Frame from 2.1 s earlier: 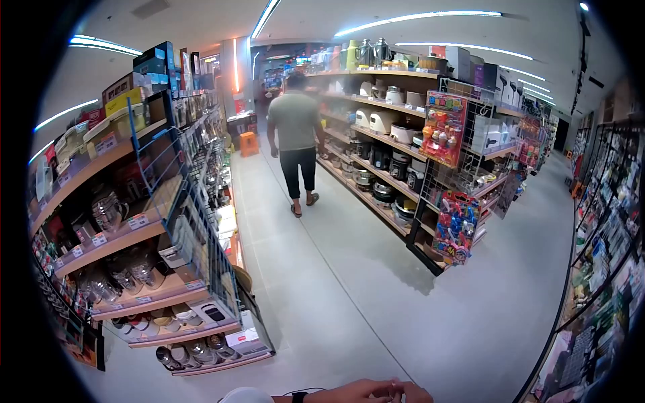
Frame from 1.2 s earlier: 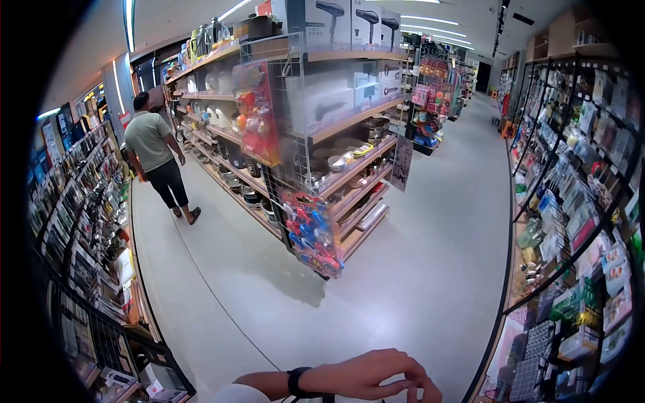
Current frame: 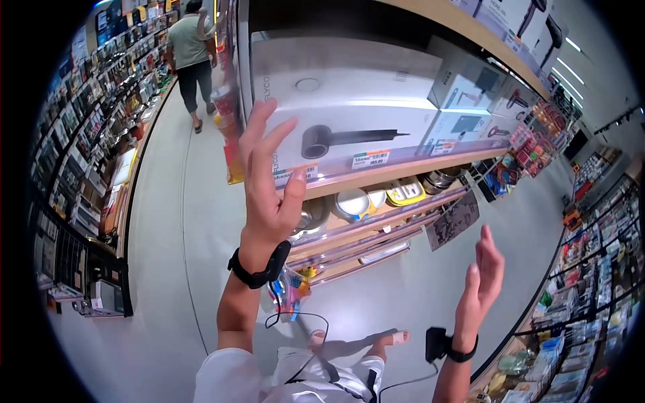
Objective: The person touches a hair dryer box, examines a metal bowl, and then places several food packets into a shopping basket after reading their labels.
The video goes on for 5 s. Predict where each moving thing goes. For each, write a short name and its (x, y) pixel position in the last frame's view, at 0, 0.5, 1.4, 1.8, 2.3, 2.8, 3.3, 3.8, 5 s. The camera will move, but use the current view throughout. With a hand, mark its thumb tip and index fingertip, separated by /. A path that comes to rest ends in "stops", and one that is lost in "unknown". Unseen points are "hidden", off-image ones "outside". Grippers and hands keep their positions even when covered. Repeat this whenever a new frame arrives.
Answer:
left hand: (296, 166)/(290, 120) (313, 121)/(269, 88) (309, 138)/(277, 96) (324, 139)/(294, 102) (347, 140)/(322, 104) (338, 138)/(313, 96) (357, 140)/(336, 101) (342, 154)/(327, 120) (491, 84)/(480, 64)
right hand: (473, 265)/(484, 240) (434, 109)/(444, 88) (461, 117)/(451, 103) (456, 137)/(449, 123) (451, 141)/(445, 128) (450, 143)/(450, 130) (444, 142)/(448, 127) (439, 160)/(440, 137) (511, 95)/(513, 89)

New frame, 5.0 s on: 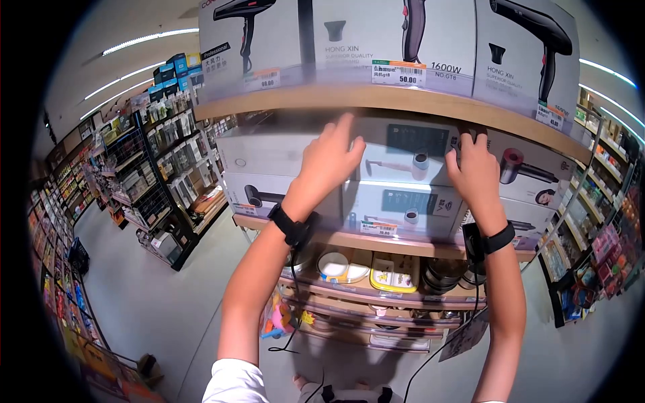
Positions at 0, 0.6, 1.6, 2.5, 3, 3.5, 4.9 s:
left hand: (358, 141)/(347, 122) (362, 144)/(347, 120) (362, 146)/(348, 122) (371, 154)/(345, 125) (355, 167)/(341, 132) (344, 231)/(333, 197) (349, 217)/(344, 201)
right hand: (455, 153)/(463, 143) (461, 155)/(470, 141) (497, 155)/(509, 150) (499, 157)/(508, 153) (497, 172)/(504, 146) (455, 229)/(464, 210) (468, 216)/(461, 208)

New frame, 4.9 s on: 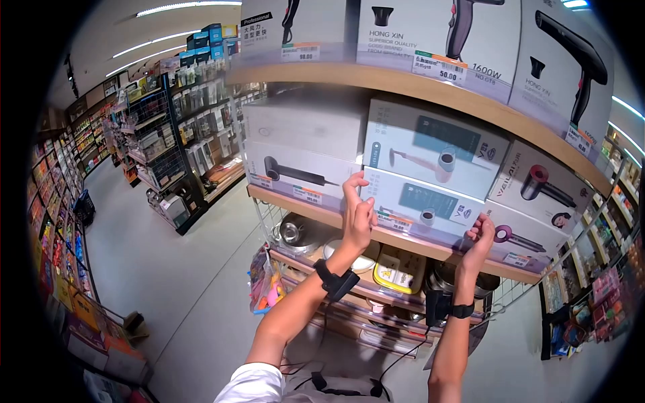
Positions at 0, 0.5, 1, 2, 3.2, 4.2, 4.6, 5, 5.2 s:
stainless steel divided bowl: (300, 232) (300, 232) (300, 232) (300, 232) (300, 232) (288, 227) (288, 227) (290, 232) (275, 242)
left hand: (367, 202)/(365, 185) (360, 206)/(358, 182) (380, 238)/(380, 205) (378, 235)/(383, 208) (299, 267)/(297, 251) (240, 258)/(243, 267) (242, 261)/(244, 269) (252, 262)/(247, 241) (251, 259)/(240, 238)
right hand: (485, 224)/(478, 215) (469, 238)/(477, 223) (401, 243)/(416, 223) (385, 241)/(404, 221) (309, 253)/(312, 243) (292, 238)/(297, 234) (299, 237)/(300, 235) (295, 249)/(295, 251) (294, 258)/(290, 262)

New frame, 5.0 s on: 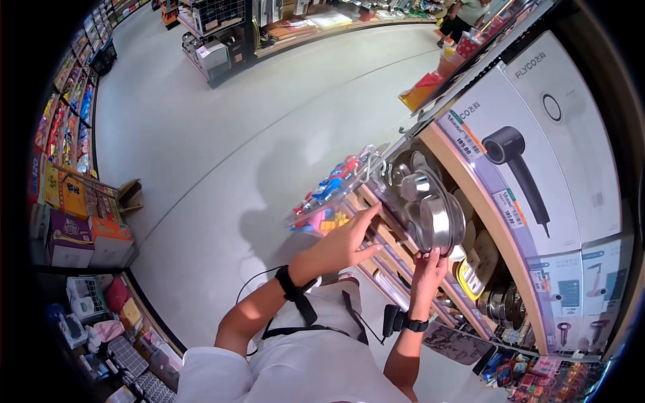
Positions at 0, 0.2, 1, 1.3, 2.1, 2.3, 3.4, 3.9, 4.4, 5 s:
stainless steel divided bowl: (429, 207) (411, 219) (389, 235) (406, 248) (418, 190) (416, 184) (412, 180) (410, 187) stops
left hand: (376, 247)/(376, 203) (374, 240)/(362, 193) (358, 246)/(356, 207) (368, 254)/(376, 218) (386, 218)/(383, 197) (383, 211)/(382, 194) (383, 211)/(403, 198) (391, 216)/(408, 196) (387, 217)/(405, 196) (421, 244)/(442, 226)
right hand: (438, 247)/(433, 244) (430, 257)/(418, 254) (423, 265)/(406, 266) (429, 283)/(415, 282) (422, 227)/(422, 222) (421, 219)/(422, 215) (405, 213)/(414, 206) (403, 245)/(421, 230) (403, 316)/(403, 307) (442, 326)/(441, 322)

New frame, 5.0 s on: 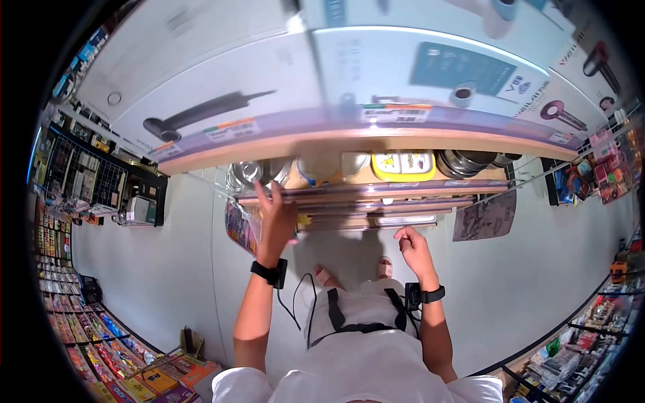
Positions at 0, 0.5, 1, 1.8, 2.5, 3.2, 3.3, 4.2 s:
left hand: (290, 203)/(276, 179) (357, 195)/(351, 174) (356, 195)/(349, 178) (336, 281)/(335, 279) (188, 306)/(190, 304) unknown
right hand: (406, 240)/(399, 238) (472, 239)/(463, 234) (466, 242)/(458, 237) (367, 258)/(369, 258) (202, 280)/(203, 279) unknown

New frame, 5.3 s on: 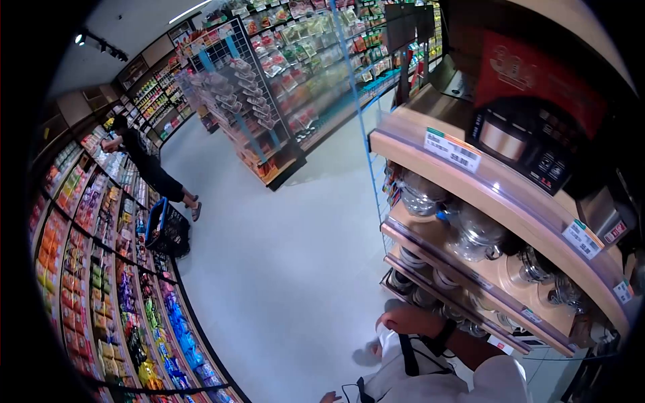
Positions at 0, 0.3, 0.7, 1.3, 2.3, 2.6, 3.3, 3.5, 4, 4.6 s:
left hand: (330, 394)/(334, 391) (272, 318)/(274, 316) (262, 287)/(267, 288) (268, 166)/(270, 169) (342, 109)/(342, 113) unknown
right hand: (388, 322)/(388, 324) (348, 251)/(350, 257) (310, 186)/(312, 189) (337, 169)/(336, 175) (396, 128)/(394, 128) unknown

